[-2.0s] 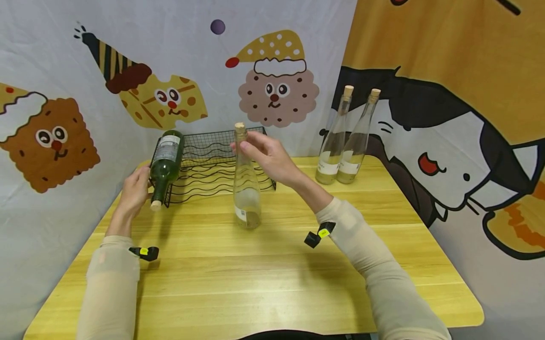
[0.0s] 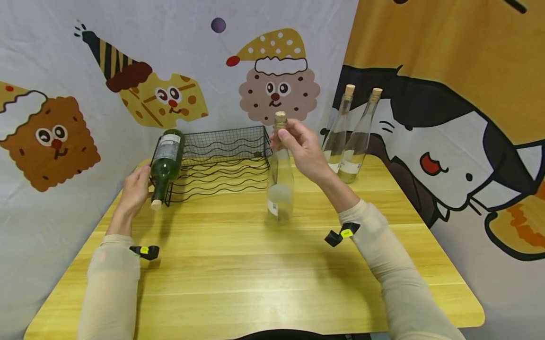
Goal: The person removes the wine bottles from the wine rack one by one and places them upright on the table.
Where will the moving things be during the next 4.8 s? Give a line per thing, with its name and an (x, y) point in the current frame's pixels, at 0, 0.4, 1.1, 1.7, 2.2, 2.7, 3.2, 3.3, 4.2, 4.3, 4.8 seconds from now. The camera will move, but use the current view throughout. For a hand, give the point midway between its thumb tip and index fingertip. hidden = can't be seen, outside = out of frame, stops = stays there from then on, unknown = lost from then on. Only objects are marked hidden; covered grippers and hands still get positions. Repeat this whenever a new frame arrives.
clear glass bottle with cork: (280, 175) (295, 168) (303, 156) (307, 146) stops
right hand: (277, 129) (296, 122) (310, 109) (314, 100) (313, 99) (314, 100) (315, 100) (315, 100) (320, 99) (321, 99) (325, 100)

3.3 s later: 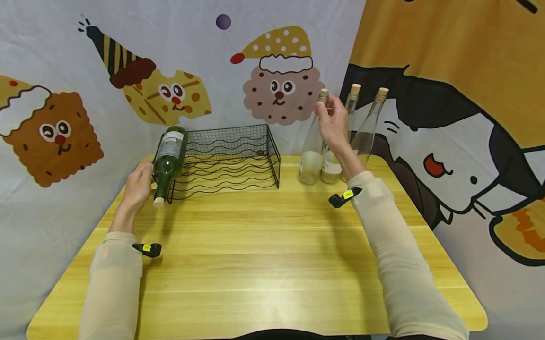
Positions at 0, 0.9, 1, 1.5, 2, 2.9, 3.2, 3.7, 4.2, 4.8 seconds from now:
right hand: (320, 99) (325, 98) (326, 98) (330, 99) (334, 99) (315, 103) (301, 113) (286, 123) (279, 130) (278, 136)

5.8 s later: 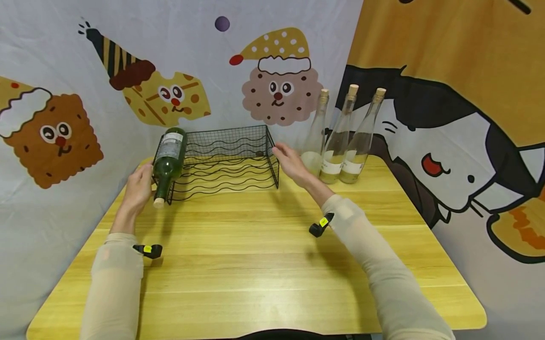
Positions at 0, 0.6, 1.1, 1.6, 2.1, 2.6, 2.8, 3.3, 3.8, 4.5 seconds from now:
left hand: (151, 161) (151, 161) (151, 161) (152, 163) (148, 157) (150, 158) (151, 161) (158, 176) (163, 187) (167, 184)

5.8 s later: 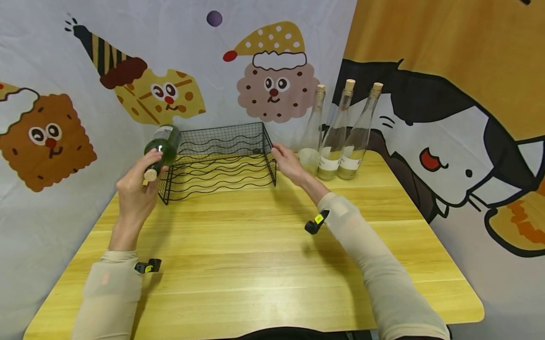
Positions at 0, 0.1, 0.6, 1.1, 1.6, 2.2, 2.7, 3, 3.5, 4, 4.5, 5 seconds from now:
green wine bottle: (161, 149) (160, 148) (155, 142) (160, 137) (177, 148) (194, 162) (213, 175) (225, 180) (233, 189) stops
left hand: (164, 160) (163, 160) (152, 153) (151, 146) (156, 146) (168, 151) (198, 159) (213, 161) (227, 162) (233, 162) (236, 162) (233, 157)

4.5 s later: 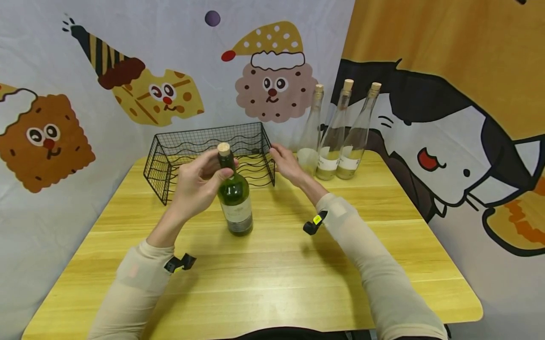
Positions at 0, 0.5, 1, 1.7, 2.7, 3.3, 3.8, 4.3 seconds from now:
left hand: (234, 162) (231, 157) (233, 157) (204, 146) (149, 139) (141, 148) (144, 156) (143, 158)

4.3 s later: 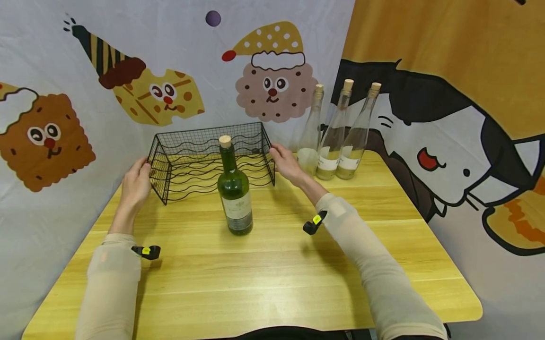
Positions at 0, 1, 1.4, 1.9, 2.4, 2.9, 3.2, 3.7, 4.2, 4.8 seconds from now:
green wine bottle: (234, 192) (234, 192) (234, 192) (234, 192) (234, 192) (234, 192) (234, 192) (235, 192) (238, 192) (262, 186)
right hand: (272, 145) (274, 145) (277, 136) (268, 138) (245, 148) (234, 151) (229, 151) (223, 154) (228, 154) (254, 146)

